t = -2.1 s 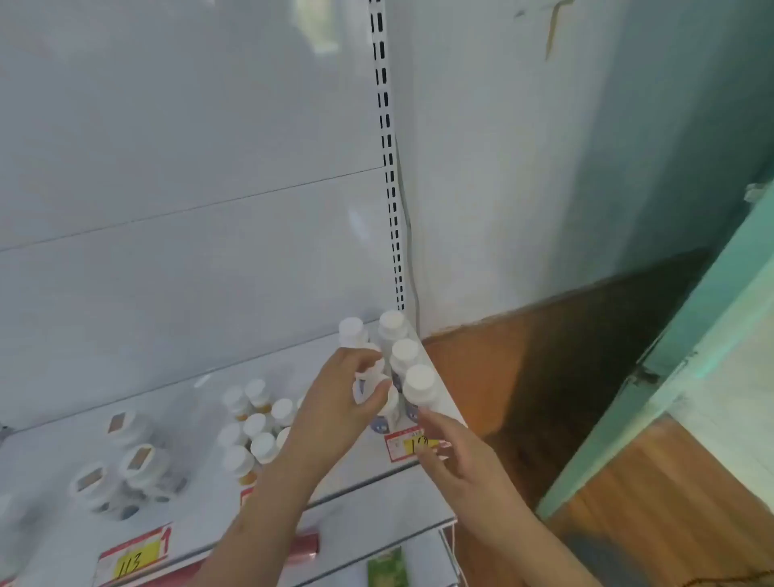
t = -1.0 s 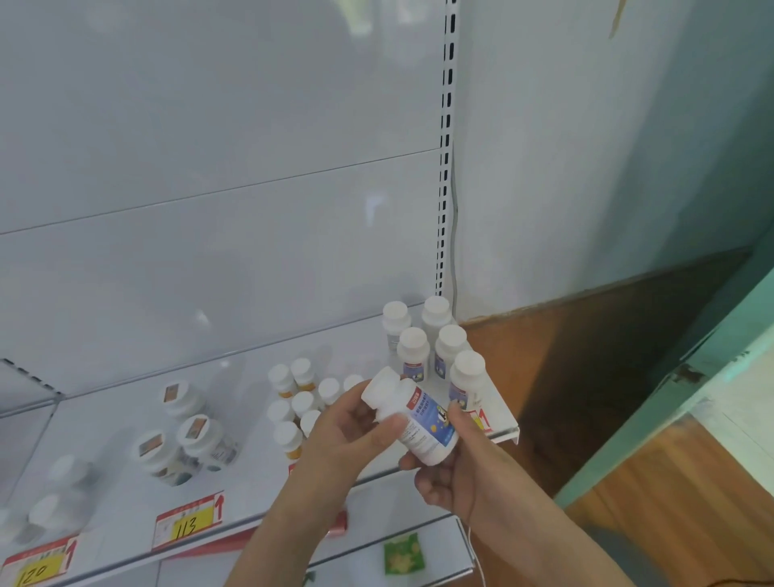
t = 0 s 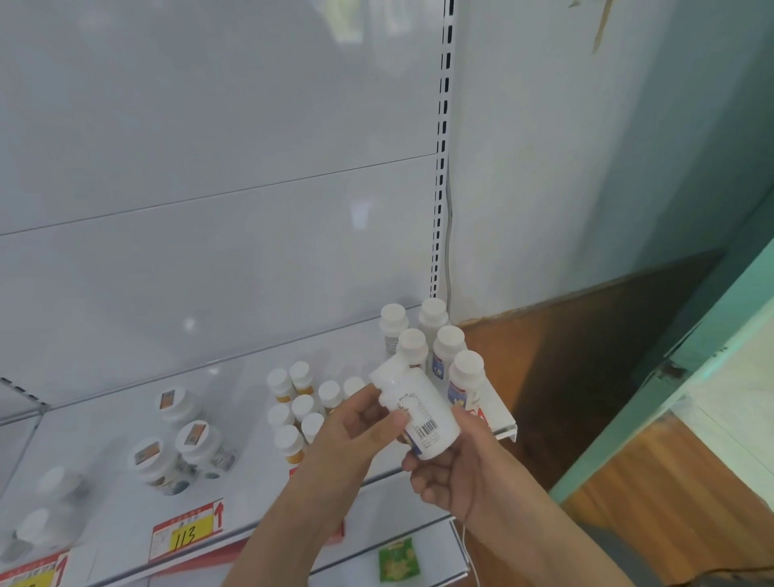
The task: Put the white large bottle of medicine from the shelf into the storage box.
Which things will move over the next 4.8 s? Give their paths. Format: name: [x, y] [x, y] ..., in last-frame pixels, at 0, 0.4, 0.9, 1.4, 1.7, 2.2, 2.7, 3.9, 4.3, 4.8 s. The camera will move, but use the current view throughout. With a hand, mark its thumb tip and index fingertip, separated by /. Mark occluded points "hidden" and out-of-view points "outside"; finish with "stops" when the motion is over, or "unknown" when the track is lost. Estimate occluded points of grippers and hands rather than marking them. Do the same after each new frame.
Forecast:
large white bottle with blue label: [416, 408] [400, 399] [403, 433] [409, 425] [414, 395] [409, 400] stops
large white bottle with blue label: [466, 379] [466, 379] [466, 379] [464, 381] [463, 383] [461, 385] [471, 385] [390, 432] [388, 437] [469, 390]
left hand: [408, 411]/[411, 395] [403, 402]/[407, 386] [412, 395]/[434, 418] [419, 444]/[398, 399] [379, 492]/[376, 455] [371, 508]/[378, 460] [374, 507]/[378, 460] [370, 411]/[387, 405] [418, 452]/[404, 399] [418, 478]/[417, 444]
right hand: [442, 401]/[397, 436] [422, 417]/[405, 414] [431, 358]/[412, 377] [421, 394]/[424, 377] [410, 384]/[416, 353] [451, 356]/[456, 331] [463, 380]/[484, 355] [428, 415]/[413, 379] [429, 391]/[401, 393] [468, 381]/[489, 347]

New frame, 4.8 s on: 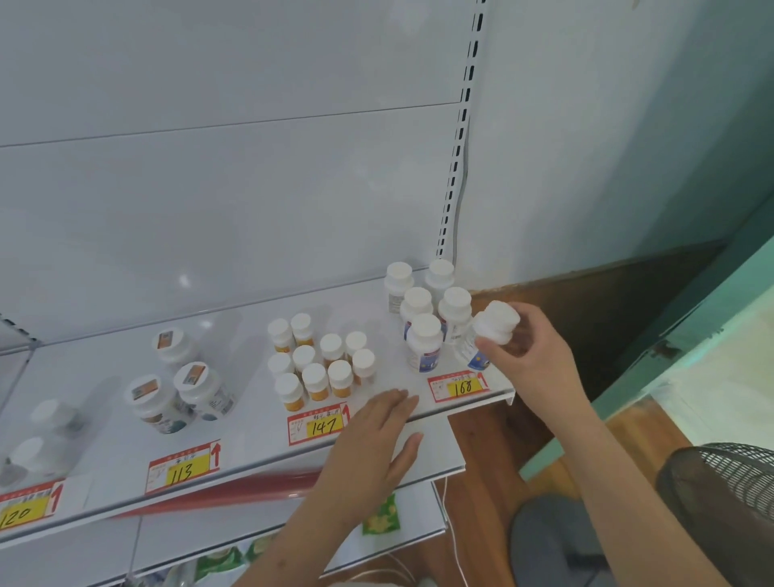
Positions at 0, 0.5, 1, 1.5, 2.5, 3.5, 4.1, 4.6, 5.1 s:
large white bottle with blue label: [487, 335] [472, 352] [468, 365] stops
large white bottle with blue label: [455, 312] [455, 312] [454, 307] [448, 304] [426, 337] [477, 279] [459, 309] [456, 316] [451, 329]
left hand: [417, 430]/[416, 400] [417, 434]/[417, 399] [417, 433]/[417, 395] [391, 324]/[420, 340] [392, 332]/[405, 324] [423, 415]/[413, 373] [421, 429]/[422, 391] [421, 427]/[422, 391] [349, 317]/[401, 344]
right hand: [475, 339]/[498, 307] [457, 339]/[473, 312] [444, 307]/[450, 290] [470, 289]/[461, 273] [449, 330]/[440, 290] [482, 266]/[491, 243] [446, 297]/[455, 280] [401, 304]/[407, 286] [434, 272]/[421, 266]

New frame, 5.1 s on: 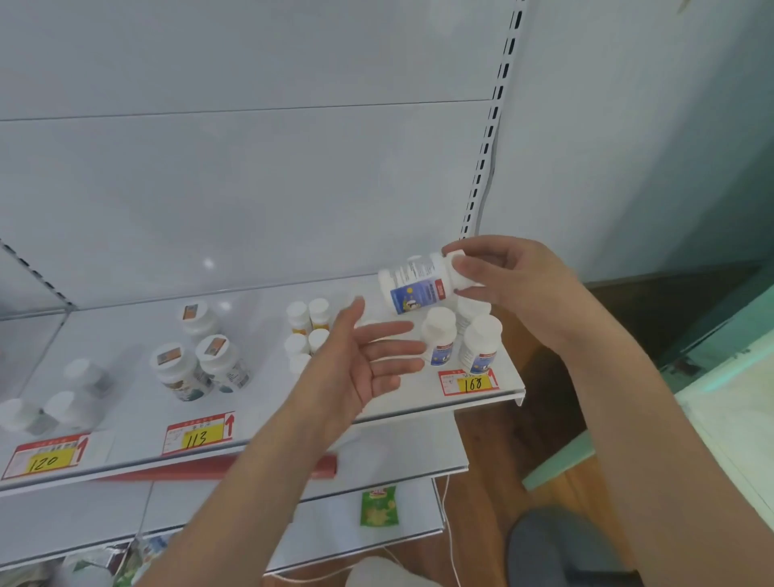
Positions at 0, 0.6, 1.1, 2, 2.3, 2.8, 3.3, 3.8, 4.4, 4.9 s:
large white bottle with blue label: [427, 282] [439, 303] [430, 307] [447, 275] [436, 297] stops
large white bottle with blue label: [420, 274] [420, 274] [420, 274] [420, 274] [420, 274] [415, 279] [405, 250] [421, 301] [423, 337] [417, 324]
left hand: [368, 302]/[416, 332] [412, 334]/[413, 283] [405, 336]/[402, 290] [427, 415]/[428, 380] [427, 419]/[428, 380] [427, 418]/[427, 379] [419, 404]/[429, 367] [390, 305]/[403, 298] [391, 320]/[412, 333] [413, 356]/[414, 305]
right hand: [455, 263]/[442, 257] [465, 284]/[447, 285] [461, 293]/[441, 281] [443, 274]/[453, 257] [431, 297]/[437, 280] [406, 270]/[414, 246] [435, 238]/[434, 228] [465, 283]/[447, 268] [431, 336]/[421, 298] [448, 309]/[424, 303]

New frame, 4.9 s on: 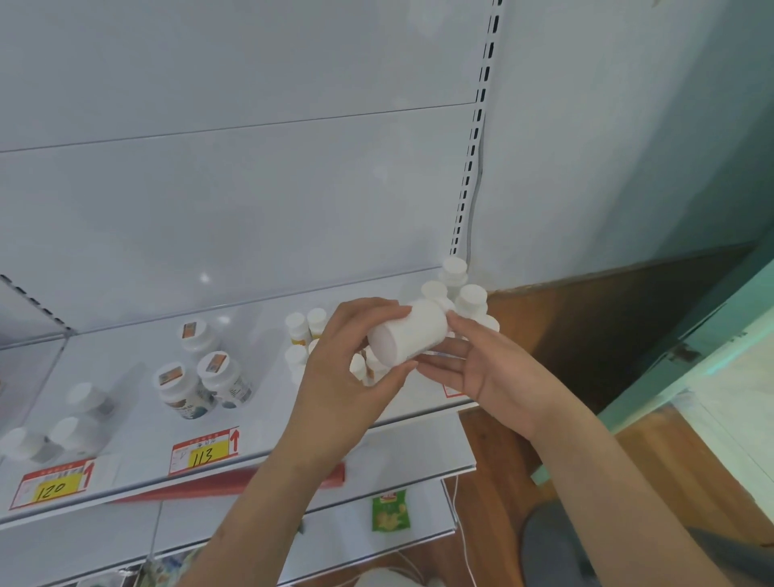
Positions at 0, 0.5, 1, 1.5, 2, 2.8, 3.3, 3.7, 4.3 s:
large white bottle with blue label: [411, 333] [439, 305] [422, 253] [418, 277] [418, 277] [418, 277] [418, 277] hidden hidden
large white bottle with blue label: [453, 275] [453, 275] [453, 275] [453, 275] [473, 254] [446, 298] [453, 295] [307, 236] hidden
left hand: [411, 362]/[409, 311] [411, 342]/[409, 332] [435, 425]/[435, 388] [433, 422]/[435, 387] [429, 417]/[435, 388] [417, 341]/[407, 292] [413, 335]/[402, 301] [306, 374]/[280, 339] outside
right hand: [443, 313]/[420, 309] [450, 286]/[448, 267] [419, 250]/[418, 228] [432, 254]/[431, 241] [465, 240]/[465, 226] [465, 296]/[453, 270] [448, 311]/[442, 283] [335, 267]/[339, 240] outside

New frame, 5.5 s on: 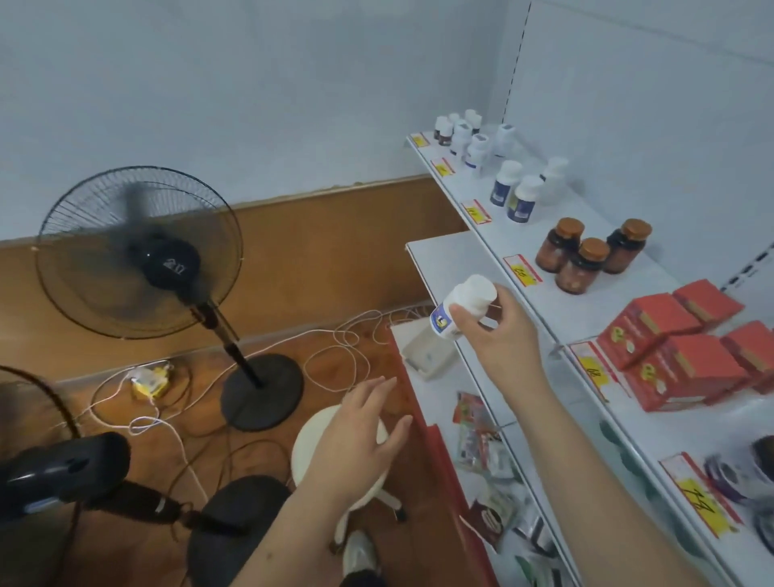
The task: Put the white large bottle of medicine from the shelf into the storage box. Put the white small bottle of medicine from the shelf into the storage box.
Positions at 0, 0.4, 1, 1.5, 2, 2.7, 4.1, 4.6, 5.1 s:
large white bottle with blue label: [462, 306] [397, 262] [402, 323] [409, 322] [400, 317] [400, 317] hidden hidden hidden
white perforated storage box: [429, 352] [429, 352] [429, 352] [425, 350] [422, 337] [384, 293] hidden hidden hidden
left hand: [409, 413]/[398, 371] [374, 333]/[370, 316] [396, 347]/[391, 344] [404, 359]/[408, 357] [416, 360]/[415, 361] [394, 338]/[394, 332] unknown
right hand: [451, 309]/[473, 284] [409, 301]/[426, 286] [413, 340]/[424, 337] [425, 328]/[434, 331] [423, 343]/[432, 339] [376, 287]/[387, 277] unknown

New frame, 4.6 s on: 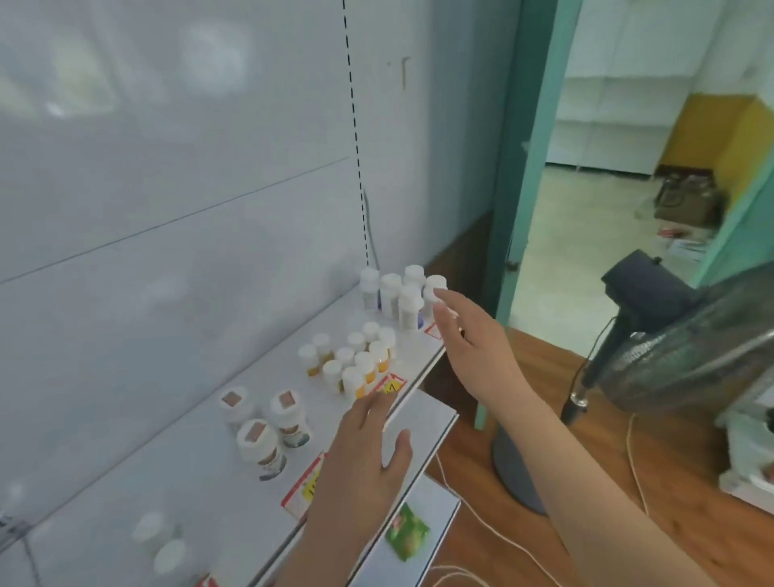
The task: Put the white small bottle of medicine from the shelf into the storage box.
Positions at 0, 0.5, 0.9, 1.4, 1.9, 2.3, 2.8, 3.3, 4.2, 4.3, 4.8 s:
small white bottle with orange label: [387, 343] [387, 343] [398, 325] [416, 325] [412, 332] [400, 333] [392, 342] hidden hidden hidden [421, 316]
small white bottle with orange label: [379, 356] [379, 356] [379, 356] [379, 356] [379, 356] [379, 356] [379, 356] [378, 355] [411, 341] [413, 341] [404, 349]
left hand: [404, 428]/[399, 386] [390, 374]/[381, 353] [393, 373]/[393, 353] [413, 326]/[411, 318] [413, 330]/[407, 325] [415, 334]/[397, 312] [387, 406]/[371, 401] [382, 408]/[370, 399] [421, 340]/[410, 330] [426, 341]/[408, 328] [420, 349]/[404, 340]
right hand: [437, 302]/[432, 286] [396, 330]/[380, 322] [401, 321]/[392, 308] [432, 302]/[411, 297] [423, 327]/[413, 312] [412, 316]/[397, 325] [395, 338]/[390, 332] [384, 359]/[373, 340] [432, 317]/[413, 325] [426, 322]/[413, 329] [423, 333]/[398, 334]

